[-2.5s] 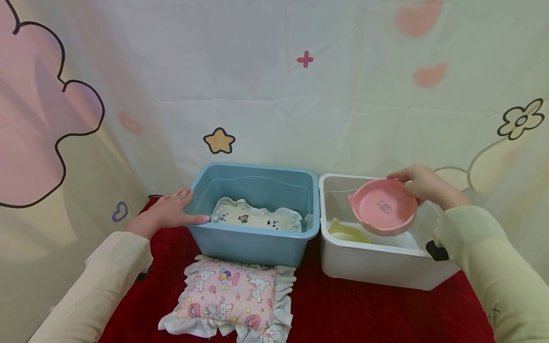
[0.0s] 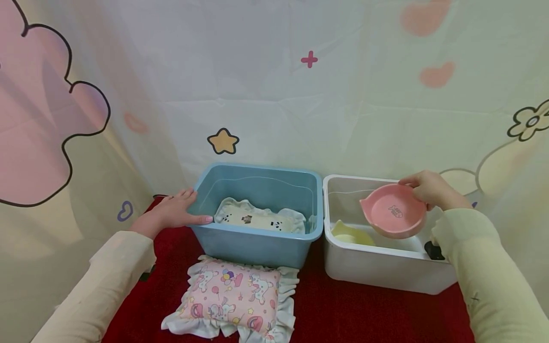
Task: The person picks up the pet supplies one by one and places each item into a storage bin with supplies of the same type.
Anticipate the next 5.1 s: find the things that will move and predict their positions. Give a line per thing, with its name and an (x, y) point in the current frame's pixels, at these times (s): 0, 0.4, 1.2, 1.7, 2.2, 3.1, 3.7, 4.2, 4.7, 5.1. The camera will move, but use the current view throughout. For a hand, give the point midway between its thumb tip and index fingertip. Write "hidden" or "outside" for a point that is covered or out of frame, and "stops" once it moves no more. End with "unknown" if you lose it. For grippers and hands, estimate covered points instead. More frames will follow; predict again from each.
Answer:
pink pet bowl: (395, 211) (394, 211) (394, 213) (397, 212) (396, 213) (396, 219) (397, 223) (398, 225) (398, 228) (398, 230)
right hand: (399, 188) (398, 188) (395, 190) (401, 191) (399, 192) (397, 197) (397, 200) (398, 203) stops

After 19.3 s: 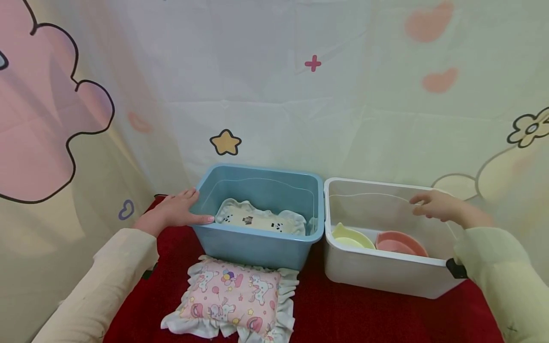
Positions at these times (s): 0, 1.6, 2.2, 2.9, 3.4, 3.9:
right hand: (403, 205) (392, 213) (385, 216) (374, 224) (367, 229) (359, 233)

